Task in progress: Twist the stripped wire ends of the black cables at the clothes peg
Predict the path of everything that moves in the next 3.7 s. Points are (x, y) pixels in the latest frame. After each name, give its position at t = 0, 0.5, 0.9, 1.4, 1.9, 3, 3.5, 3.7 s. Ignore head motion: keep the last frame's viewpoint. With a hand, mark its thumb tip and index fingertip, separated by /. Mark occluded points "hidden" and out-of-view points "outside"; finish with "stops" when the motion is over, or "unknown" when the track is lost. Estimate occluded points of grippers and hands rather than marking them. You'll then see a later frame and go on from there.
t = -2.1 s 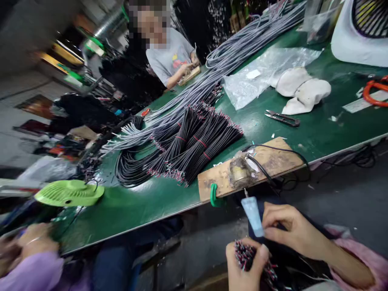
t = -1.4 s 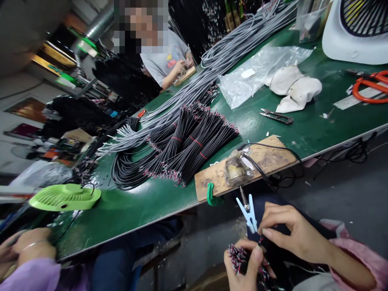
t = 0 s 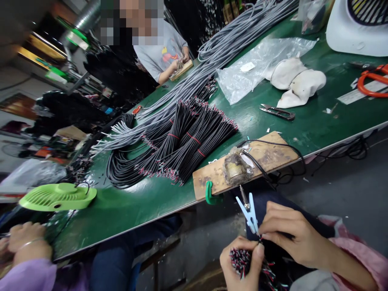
left hand: (259, 244)/(259, 253) (259, 241)/(261, 254) (263, 243)/(261, 250) (259, 244)/(255, 249) (260, 243)/(254, 246) (260, 245)/(256, 247) (256, 248)/(259, 255) (253, 249)/(257, 255)
right hand: (264, 234)/(260, 241) (266, 231)/(259, 238) (261, 231)/(262, 241) (264, 234)/(258, 241) (265, 233)/(257, 240) (266, 228)/(267, 237) (259, 233)/(259, 240) (258, 242)/(255, 234)

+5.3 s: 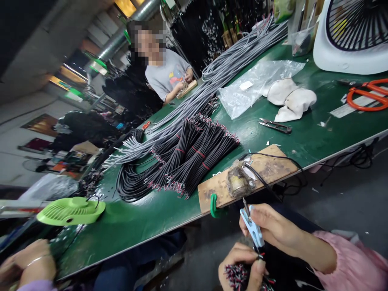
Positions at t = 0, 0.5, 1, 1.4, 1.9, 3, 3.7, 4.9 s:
bundle of black cables with stripped ends: (240, 276) (247, 266) (252, 260) (249, 270) (239, 286) (255, 269) (251, 274) (247, 283)
right hand: (249, 211)/(244, 230) (261, 208)/(256, 225) (271, 282)/(271, 286) (264, 246)/(266, 259) (247, 215)/(255, 232) (260, 256)/(261, 261) (261, 241)/(274, 255) (257, 228)/(261, 242)

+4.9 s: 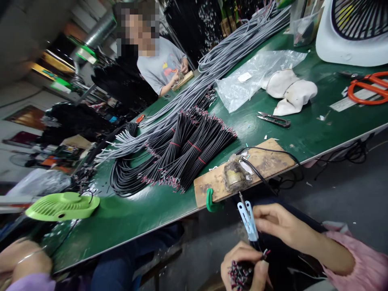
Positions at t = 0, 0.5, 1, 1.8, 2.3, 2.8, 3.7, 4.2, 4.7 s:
bundle of black cables with stripped ends: (242, 274) hidden hidden (251, 255) (249, 260) (234, 274) (249, 257) (240, 267) (240, 268)
right hand: (254, 222)/(257, 235) (247, 204)/(242, 229) (255, 230)/(256, 235) (259, 249)/(252, 252) (259, 241)/(259, 250) (248, 202)/(235, 220) (255, 257)/(257, 257) (261, 244)/(264, 254) (260, 244)/(259, 251)

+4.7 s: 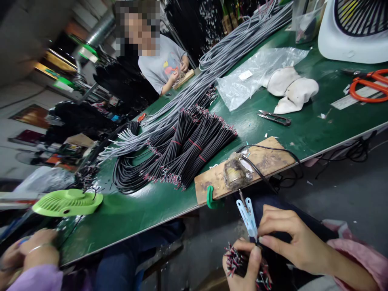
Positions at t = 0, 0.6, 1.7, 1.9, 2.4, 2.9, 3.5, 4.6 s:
bundle of black cables with stripped ends: (239, 263) (234, 274) (236, 263) (237, 263) (236, 260) (229, 265) (234, 255) (237, 261)
left hand: (255, 247)/(253, 258) (258, 255)/(254, 256) (251, 248)/(251, 257) (252, 247)/(251, 256) (250, 248)/(253, 255) (252, 252)/(249, 251) (255, 243)/(253, 242) (253, 249)/(253, 256)
right hand: (259, 240)/(257, 247) (246, 204)/(256, 220) (256, 237)/(252, 238) (254, 237)/(256, 244) (253, 241)/(258, 251) (240, 204)/(244, 221) (252, 193)/(243, 218) (260, 238)/(260, 246)

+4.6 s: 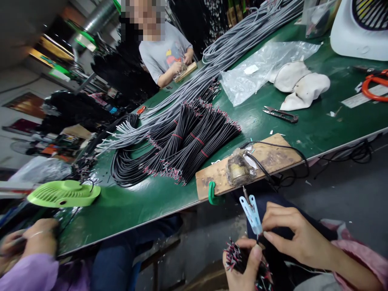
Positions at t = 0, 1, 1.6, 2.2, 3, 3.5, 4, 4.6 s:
bundle of black cables with stripped ends: (239, 258) (245, 262) (242, 254) (245, 255) (249, 256) (241, 263) (244, 255) (235, 265)
right hand: (263, 236)/(263, 244) (261, 235)/(263, 245) (259, 232)/(267, 247) (249, 198)/(242, 216) (259, 246)/(259, 250) (262, 242)/(261, 241) (265, 239)/(264, 250) (248, 198)/(247, 215)

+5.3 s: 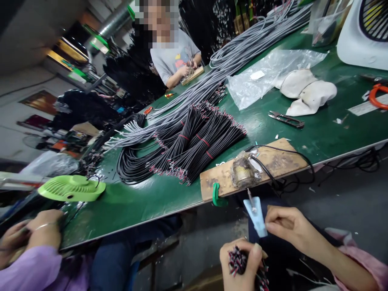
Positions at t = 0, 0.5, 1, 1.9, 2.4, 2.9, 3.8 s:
bundle of black cables with stripped ends: (241, 261) (246, 260) (242, 261) (238, 259) (246, 259) (253, 259) (245, 265)
left hand: (257, 245)/(257, 254) (262, 246)/(260, 255) (258, 247)/(258, 255) (266, 249)/(262, 249) unknown
right hand: (264, 225)/(265, 232) (260, 234)/(266, 247) (263, 244)/(263, 245) (255, 202)/(247, 220) (261, 209)/(258, 222) (259, 235)/(262, 247) (263, 226)/(265, 241)

